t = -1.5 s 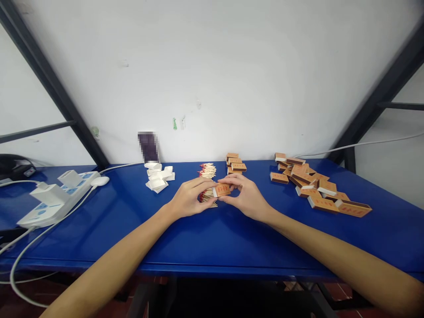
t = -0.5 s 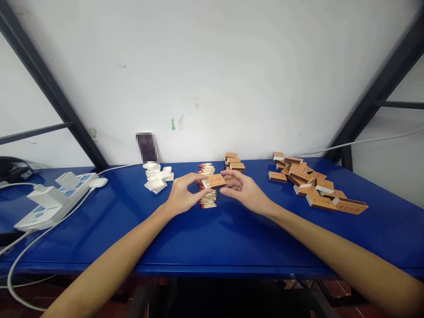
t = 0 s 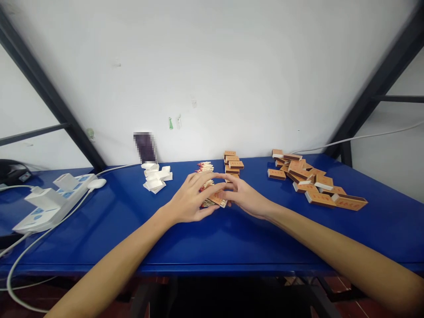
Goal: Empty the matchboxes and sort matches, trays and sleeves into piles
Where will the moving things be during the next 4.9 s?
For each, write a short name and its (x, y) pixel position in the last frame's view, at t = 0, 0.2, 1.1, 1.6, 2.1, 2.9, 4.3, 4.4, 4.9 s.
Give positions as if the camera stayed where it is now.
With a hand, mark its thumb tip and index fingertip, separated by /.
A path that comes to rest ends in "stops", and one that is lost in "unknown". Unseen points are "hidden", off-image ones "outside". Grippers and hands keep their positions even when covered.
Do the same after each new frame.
orange matchbox sleeve: (217, 200) (210, 193) (171, 168) (152, 167) (218, 164) hidden hidden hidden (229, 175)
white matchbox tray: (224, 203) (219, 191) (221, 180) (219, 183) (217, 191) (213, 179) (201, 176) (201, 175) (189, 177)
bunch of red-tipped matches: hidden (219, 190) (221, 179) (219, 182) (217, 190) (212, 179) (205, 186) (205, 186) hidden
left hand: (218, 204)/(227, 186) (215, 203)/(222, 185) (178, 174)/(176, 162) (159, 169)/(159, 164) (218, 171)/(225, 160) (185, 174)/(188, 174) (198, 183)/(201, 171) (197, 182)/(201, 170) (192, 182)/(194, 173)
right hand: (218, 195)/(211, 178) (218, 199)/(215, 184) (225, 187)/(225, 175) (224, 188)/(223, 177) (221, 196)/(221, 185) (217, 175)/(218, 174) (208, 179)/(209, 176) (208, 176)/(209, 174) (226, 171)/(219, 162)

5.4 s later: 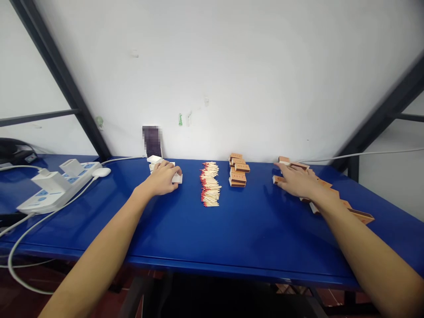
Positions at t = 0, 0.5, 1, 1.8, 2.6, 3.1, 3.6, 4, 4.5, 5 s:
orange matchbox sleeve: (280, 180) (271, 159) (228, 190) (227, 190) (219, 197) (225, 188) (226, 192) (225, 187) (228, 183) (253, 165)
white matchbox tray: (274, 179) (262, 157) (218, 191) (215, 193) hidden hidden hidden (213, 187) (212, 182) (206, 173)
bunch of red-tipped matches: hidden hidden (218, 190) hidden hidden hidden hidden (212, 187) (212, 181) (206, 172)
left hand: (176, 183)/(180, 176) (200, 178)/(206, 171) (219, 197)/(227, 182) (214, 201)/(227, 182) (213, 204)/(232, 179) (218, 205)/(228, 179) (216, 202)/(224, 183) (215, 194)/(221, 180) (209, 188)/(212, 176) (205, 179)/(204, 167)
right hand: (278, 179)/(275, 165) (267, 167)/(263, 152) (230, 196)/(220, 184) (230, 195)/(223, 181) (229, 200)/(220, 193) (226, 191)/(223, 182) (226, 188)/(219, 186) (227, 185)/(221, 180) (230, 181)/(225, 176) (254, 166)/(255, 159)

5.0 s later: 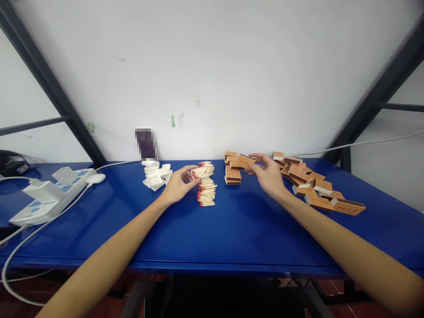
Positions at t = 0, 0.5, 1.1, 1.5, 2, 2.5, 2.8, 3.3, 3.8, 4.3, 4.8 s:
orange matchbox sleeve: (245, 163) (235, 169) stops
white matchbox tray: (200, 173) (200, 174) (203, 174) (203, 173) (205, 174) (206, 178) (204, 174) (195, 166) (165, 154) (158, 161) (157, 163)
bunch of red-tipped matches: (200, 172) (200, 173) (204, 175) (207, 182) (207, 182) hidden hidden hidden hidden hidden hidden
left hand: (200, 179)/(199, 168) (202, 181)/(200, 169) (197, 174)/(201, 170) (199, 176)/(202, 171) (199, 179)/(204, 172) (200, 179)/(206, 175) (198, 176)/(204, 171) (189, 171)/(194, 164) (162, 160)/(164, 154) (156, 160)/(160, 157) (156, 163)/(160, 160)
right hand: (248, 163)/(248, 157) (238, 169)/(242, 165) (235, 174)/(230, 172) (236, 175)/(230, 175) (233, 178)/(228, 179) (228, 186)/(220, 183) (213, 197)/(202, 187) (214, 198)/(206, 189) (213, 200)/(205, 190) (215, 194)/(209, 190) (210, 185)/(208, 186)

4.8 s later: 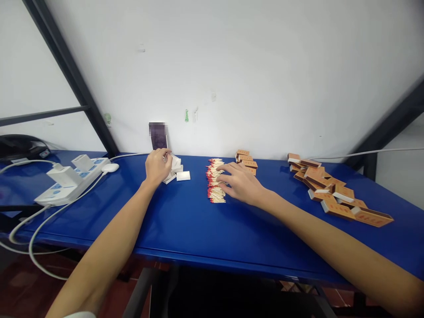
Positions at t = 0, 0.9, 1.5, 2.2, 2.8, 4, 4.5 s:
white matchbox tray: (169, 156) (170, 159) (178, 170) (169, 163) (161, 157) stops
single red-tipped match: hidden hidden (203, 191) (215, 182) (226, 174) (220, 180) hidden
left hand: (168, 155)/(172, 153) (168, 157)/(170, 159) (167, 158)/(168, 161) (182, 166)/(180, 169) (150, 149)/(153, 158) (152, 155)/(149, 147) (156, 154)/(158, 148)
right hand: (221, 181)/(219, 183) (219, 183)/(219, 186) (219, 186)/(215, 185) (191, 191)/(193, 192) (229, 173)/(231, 174) (226, 184)/(222, 186) (232, 182)/(227, 182)

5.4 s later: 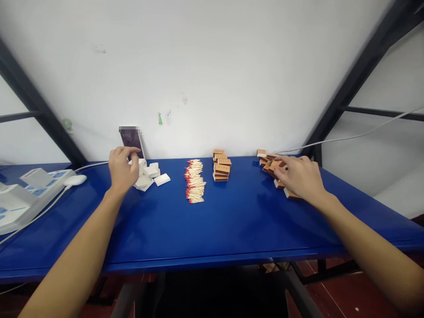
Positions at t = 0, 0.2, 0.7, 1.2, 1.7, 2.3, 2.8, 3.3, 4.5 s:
orange matchbox sleeve: (281, 170) (276, 165) (214, 171) (202, 181) (203, 181) (202, 179) (204, 178) (205, 173) (200, 181)
white matchbox tray: hidden hidden (204, 171) (193, 173) (193, 176) (209, 172) (201, 175) (194, 178) (191, 183)
left hand: (134, 154)/(140, 152) (158, 163)/(163, 162) (179, 176)/(187, 176) (188, 186)/(194, 169) (192, 186)/(196, 169) (191, 190)/(196, 174) (199, 188)/(200, 175) (194, 184)/(199, 168) (193, 182)/(193, 183)
right hand: (275, 167)/(274, 161) (269, 168)/(277, 162) (214, 176)/(208, 168) (204, 175)/(200, 181) (205, 171)/(195, 175) (203, 186)/(201, 168) (202, 179)/(210, 173) (207, 171)/(208, 173) (201, 185)/(202, 180)

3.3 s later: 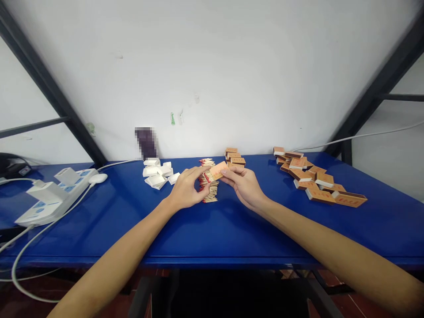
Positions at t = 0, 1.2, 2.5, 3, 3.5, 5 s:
orange matchbox sleeve: (218, 171) (213, 180) (221, 177) (226, 171) (230, 163) (237, 160)
white matchbox tray: (207, 177) (203, 181) (206, 179) (206, 177) (201, 166) (153, 163)
left hand: (207, 183)/(212, 167) (206, 181)/(206, 182) (203, 184)/(204, 176) (204, 182)/(205, 176) (198, 169)/(200, 164) (157, 161)/(160, 161)
right hand: (221, 170)/(222, 172) (214, 184)/(215, 179) (226, 182)/(223, 179) (229, 175)/(227, 171) (231, 167)/(231, 165) (273, 160)/(274, 152)

